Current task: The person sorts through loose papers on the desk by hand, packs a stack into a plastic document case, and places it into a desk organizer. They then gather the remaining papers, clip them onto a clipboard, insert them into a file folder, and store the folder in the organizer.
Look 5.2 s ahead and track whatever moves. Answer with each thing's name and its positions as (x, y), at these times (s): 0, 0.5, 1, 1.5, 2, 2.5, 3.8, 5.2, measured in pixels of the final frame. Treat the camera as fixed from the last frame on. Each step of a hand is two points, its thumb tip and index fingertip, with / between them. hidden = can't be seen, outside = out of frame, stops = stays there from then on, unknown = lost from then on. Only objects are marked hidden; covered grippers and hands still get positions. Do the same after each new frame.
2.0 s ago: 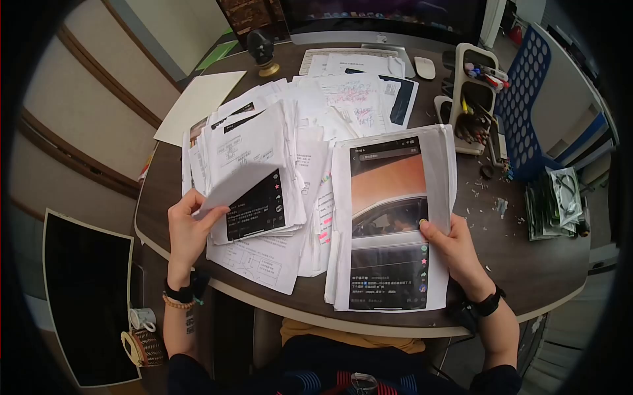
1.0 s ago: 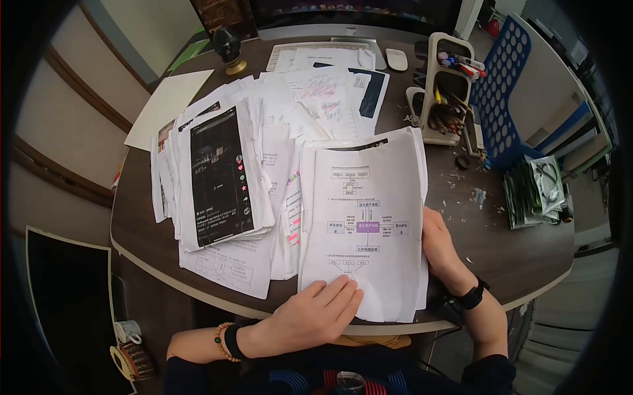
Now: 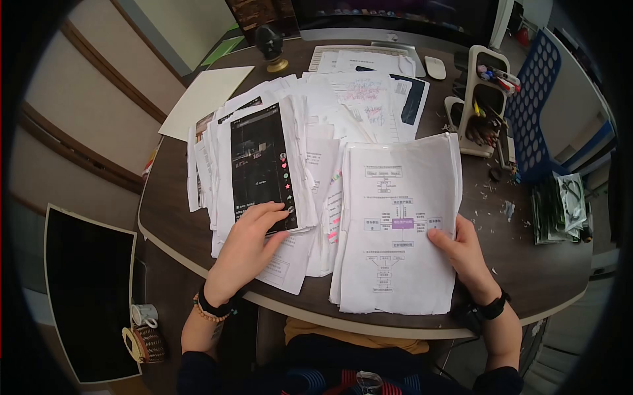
thick stack of papers: (398, 225) (397, 226) (397, 225) (397, 224) (398, 224) (445, 198) (405, 198) (400, 204)
dark night screenshot printout: (261, 168) (261, 169) (262, 162) (263, 164) (261, 155) (421, 198) (408, 187) (404, 190)
left hand: (286, 239)/(284, 213) (278, 236)/(281, 211) (268, 224)/(272, 214) (281, 225)/(274, 203) (258, 213)/(262, 181) (403, 291)/(418, 260) (319, 184)/(299, 155) (311, 181)/(298, 164)
right hand: (431, 231)/(426, 220) (431, 231)/(426, 220) (432, 230)/(426, 220) (432, 230)/(426, 219) (432, 231)/(426, 219) (463, 215)/(457, 198) (461, 253)/(468, 219) (454, 270)/(468, 229)

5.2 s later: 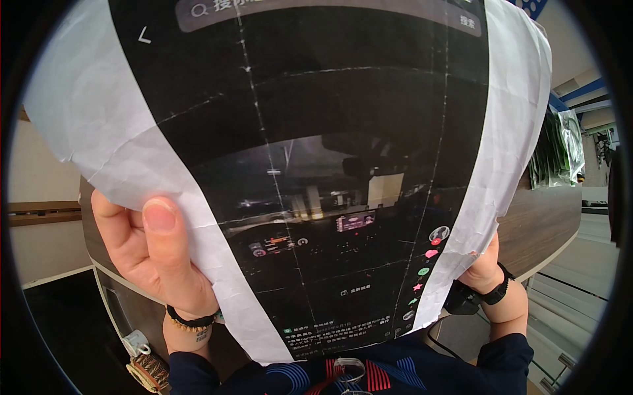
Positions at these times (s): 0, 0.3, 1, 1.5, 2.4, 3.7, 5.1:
thick stack of papers: (336, 188) (336, 188) (335, 189) (334, 189) (333, 190) (325, 187) (470, 219)
dark night screenshot printout: (321, 193) (322, 193) (320, 194) (319, 194) (318, 193) (313, 187) (458, 256)
left hand: (145, 202)/(135, 170) (157, 208)/(138, 172) (156, 209)/(138, 173) (154, 208)/(136, 171) (153, 210)/(135, 172) (148, 204)/(138, 171) (363, 355)/(249, 330)
right hand: (444, 258)/(459, 193) (446, 260)/(460, 193) (444, 260)/(459, 189) (442, 262)/(457, 188) (440, 264)/(456, 192) (476, 237)/(436, 181) (475, 233)/(490, 195)

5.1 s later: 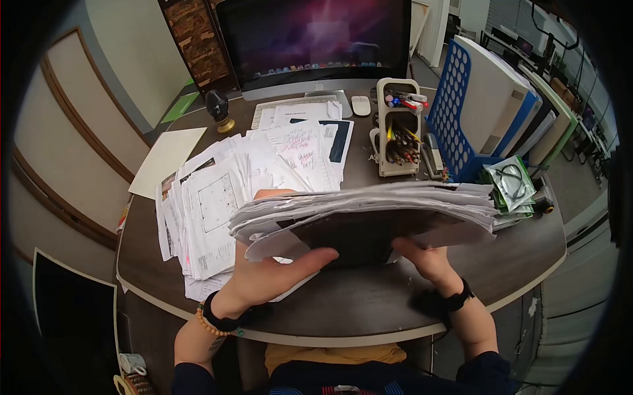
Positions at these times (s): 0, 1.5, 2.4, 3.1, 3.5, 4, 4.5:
thick stack of papers: (361, 222) (337, 238) (333, 245) stops
dark night screenshot printout: (361, 237) (339, 237) (334, 247) hidden hidden hidden hidden
floor plan sheet: (216, 209) (216, 209) (237, 218) (327, 241) stops
left hand: (321, 253)/(300, 204) (236, 267)/(228, 247) (241, 274)/(248, 259) (337, 313)/(344, 291) (337, 314)/(344, 289) (343, 319)/(342, 303) (344, 322)/(343, 306)
right hand: (392, 245)/(395, 225) (366, 242)/(366, 240) (360, 248)/(362, 249) (375, 230)/(363, 242) (370, 226)/(355, 235) unknown

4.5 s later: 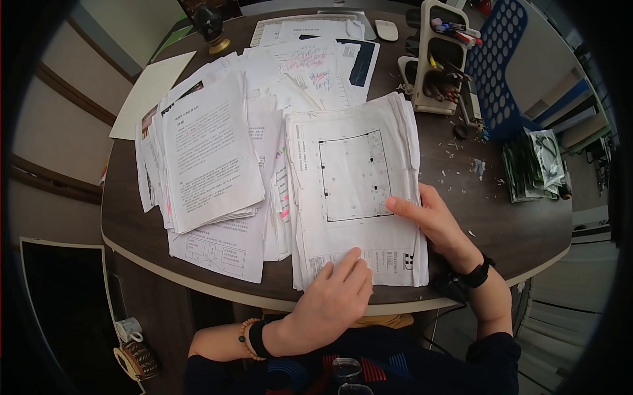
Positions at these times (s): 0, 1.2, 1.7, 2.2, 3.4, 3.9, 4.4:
thick stack of papers: (355, 194) (406, 145) (396, 153) (381, 153) (376, 155) stops
floor plan sheet: (355, 192) (411, 147) (401, 157) (391, 156) (390, 158) (388, 163) (390, 157)
left hand: (363, 292)/(364, 273) (319, 177)/(314, 124) (323, 212)/(320, 155) (318, 223)/(317, 167) (327, 223)/(333, 173) unknown
right hand: (389, 203)/(381, 197) (443, 191)/(428, 165) (438, 207)/(430, 178) (430, 214)/(424, 181) (428, 220)/(421, 178) (428, 220)/(421, 178) (429, 215)/(423, 178)

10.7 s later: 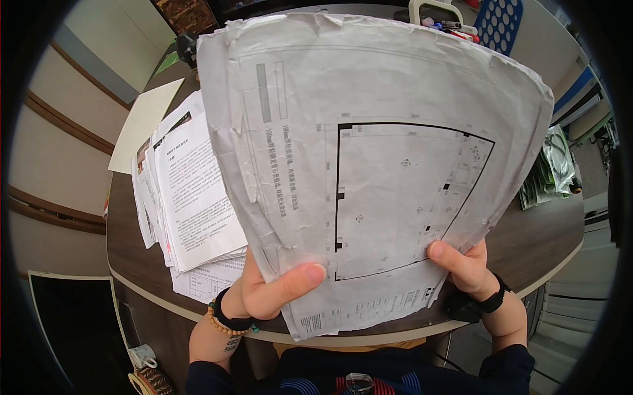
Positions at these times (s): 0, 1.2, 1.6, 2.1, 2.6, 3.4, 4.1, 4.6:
thick stack of papers: (367, 188) (366, 208) (359, 220) (358, 222) (356, 220) (356, 221) (362, 229) (359, 232)
floor plan sheet: (381, 192) (371, 211) (363, 222) (364, 225) (362, 222) (365, 222) hidden hidden
stapled text document: (198, 191) (198, 191) (183, 195) (183, 198) (186, 194) (172, 223) (338, 246) (340, 243)
left hand: (316, 272)/(320, 209) (234, 258)/(216, 222) (218, 250)/(218, 235) (207, 252)/(208, 241) (203, 245)/(202, 241) (188, 259)/(176, 258) (365, 334)/(376, 321) (372, 332)/(380, 319)
right hand: (430, 251)/(424, 202) (423, 244)/(402, 214) (418, 260)/(398, 220) (420, 258)/(398, 227) (416, 261)/(397, 220) (411, 250)/(392, 223) (397, 242)/(384, 232) (412, 211)/(386, 219)

